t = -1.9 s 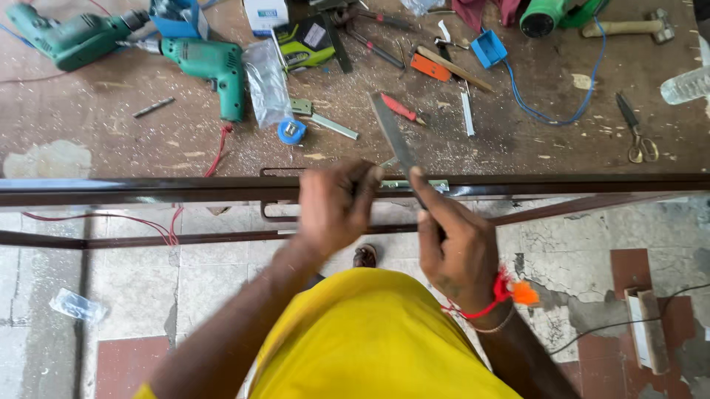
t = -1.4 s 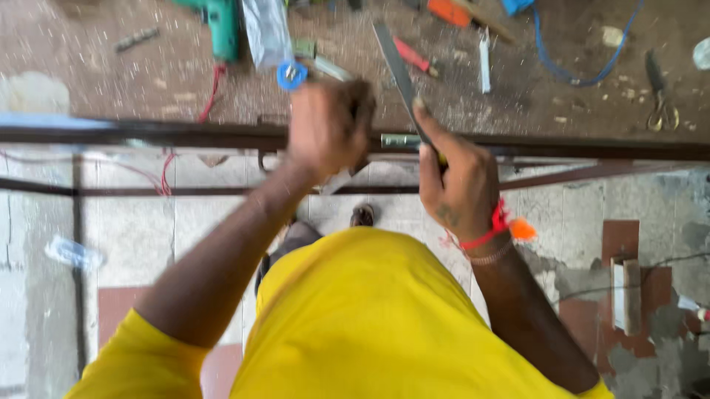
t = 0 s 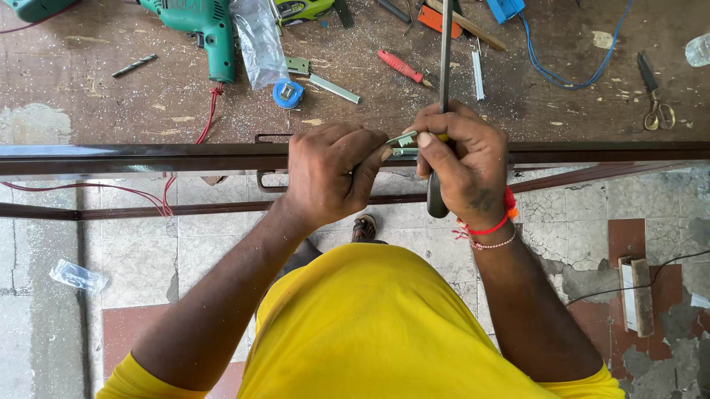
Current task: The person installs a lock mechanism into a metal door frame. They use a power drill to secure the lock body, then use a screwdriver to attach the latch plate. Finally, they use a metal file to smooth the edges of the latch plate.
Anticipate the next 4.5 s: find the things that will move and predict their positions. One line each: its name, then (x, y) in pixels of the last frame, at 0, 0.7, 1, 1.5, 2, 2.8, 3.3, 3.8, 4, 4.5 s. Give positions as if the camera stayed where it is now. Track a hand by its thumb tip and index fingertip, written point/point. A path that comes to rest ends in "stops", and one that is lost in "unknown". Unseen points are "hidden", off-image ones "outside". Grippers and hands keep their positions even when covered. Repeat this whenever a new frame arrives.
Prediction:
flat metal file with black and yellow handle: (444, 94) (465, 102) (419, 146) (436, 90) (434, 93) (434, 107) (442, 103) (406, 157) (399, 153) (412, 144)
bunch of long metal keys: (390, 145) (383, 135) (372, 119) (379, 122) (375, 162) (362, 144) (383, 164) (344, 137) (353, 141) (326, 130)
left hand: (386, 150)/(379, 148) (385, 136)/(386, 129) (374, 118)/(378, 112) (376, 119)/(381, 139) (381, 140)/(378, 170) (365, 131)/(368, 136) (381, 164)/(383, 156) (355, 129)/(347, 128) (365, 128)/(355, 131) (334, 114)/(323, 117)
right hand: (423, 137)/(413, 135) (436, 158)/(455, 108) (425, 184)/(429, 126) (432, 143)/(441, 81) (402, 142)/(400, 130) (408, 150)/(406, 149) (408, 151)/(408, 142) (415, 199)/(413, 142) (407, 191)/(393, 136) (413, 184)/(418, 136)

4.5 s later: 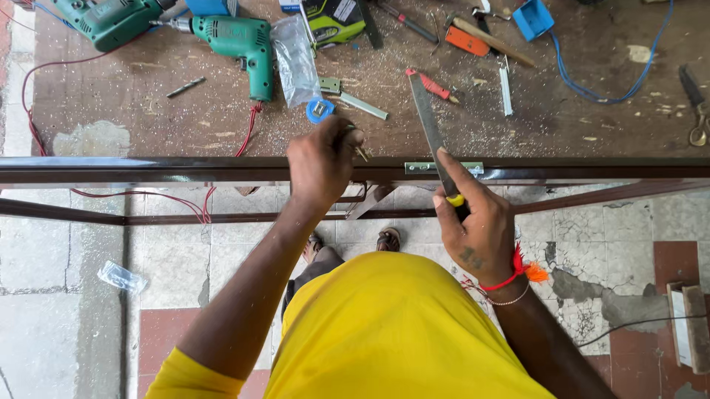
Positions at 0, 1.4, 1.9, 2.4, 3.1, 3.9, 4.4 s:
flat metal file with black and yellow handle: (438, 158) (416, 219) (411, 192) (414, 205) (418, 216) (412, 199) (416, 192)
bunch of long metal keys: (356, 145) (397, 160) stops
left hand: (364, 130)/(353, 133) (404, 163)/(393, 162) (404, 163)/(398, 160) (405, 165)/(400, 162) (404, 167)/(400, 164) (404, 164)/(397, 162) (401, 163)/(393, 164)
right hand: (439, 197)/(445, 150) (412, 247)/(420, 208) (409, 224)/(413, 183) (407, 232)/(415, 190) (408, 234)/(413, 193) (406, 229)/(413, 192) (410, 228)/(417, 190)

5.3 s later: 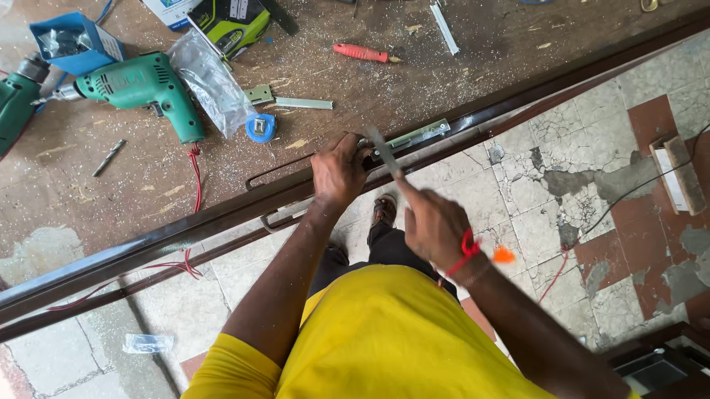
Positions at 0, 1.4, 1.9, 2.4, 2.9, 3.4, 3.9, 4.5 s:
flat metal file with black and yellow handle: (399, 177) (377, 153) (409, 142) (403, 149) (415, 140) (416, 140) (352, 80) (360, 86)
bunch of long metal keys: (364, 146) hidden (363, 167) (345, 194) (370, 221) (343, 208) (314, 185) (387, 185)
left hand: (366, 147)/(361, 145) (367, 146)/(360, 148) (370, 170)/(367, 169) (359, 197)/(349, 195) (355, 238)/(365, 230) (348, 212)/(336, 210) (307, 179)/(308, 165) (388, 191)/(387, 179)
right hand: (405, 206)/(396, 171) (385, 180)/(380, 153) (385, 170)/(386, 167) (383, 196)/(375, 188) (389, 200)/(378, 187) (388, 196)/(380, 183) (352, 76)/(342, 75) (391, 194)/(386, 189)

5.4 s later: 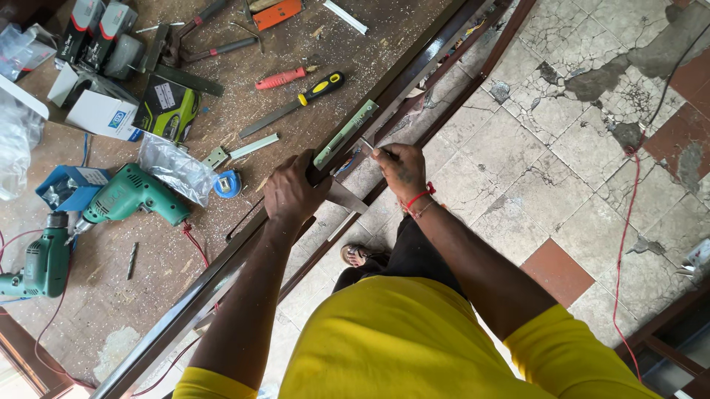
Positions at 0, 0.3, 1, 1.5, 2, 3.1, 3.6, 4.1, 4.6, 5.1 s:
right hand: (373, 149)/(374, 161) (370, 143)/(369, 154) (367, 135)/(365, 151) (371, 138)/(369, 150) (370, 138)/(369, 149) (366, 136)/(362, 145) (360, 135)/(368, 144) (370, 135)/(376, 155) (368, 145)/(370, 160) (368, 139)/(381, 157)

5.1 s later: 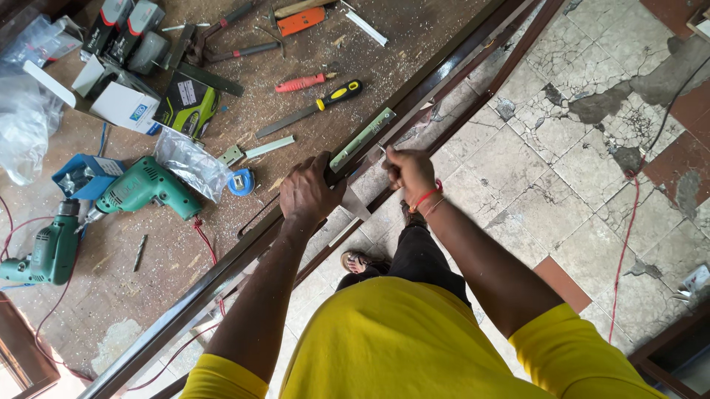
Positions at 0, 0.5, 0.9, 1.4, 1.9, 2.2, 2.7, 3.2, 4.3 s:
right hand: (381, 147)/(392, 166) (388, 143)/(384, 166) (378, 152)/(386, 148) (382, 151)/(391, 158) (378, 146)/(386, 161) (387, 140)/(382, 160) (379, 148)/(389, 160) stops

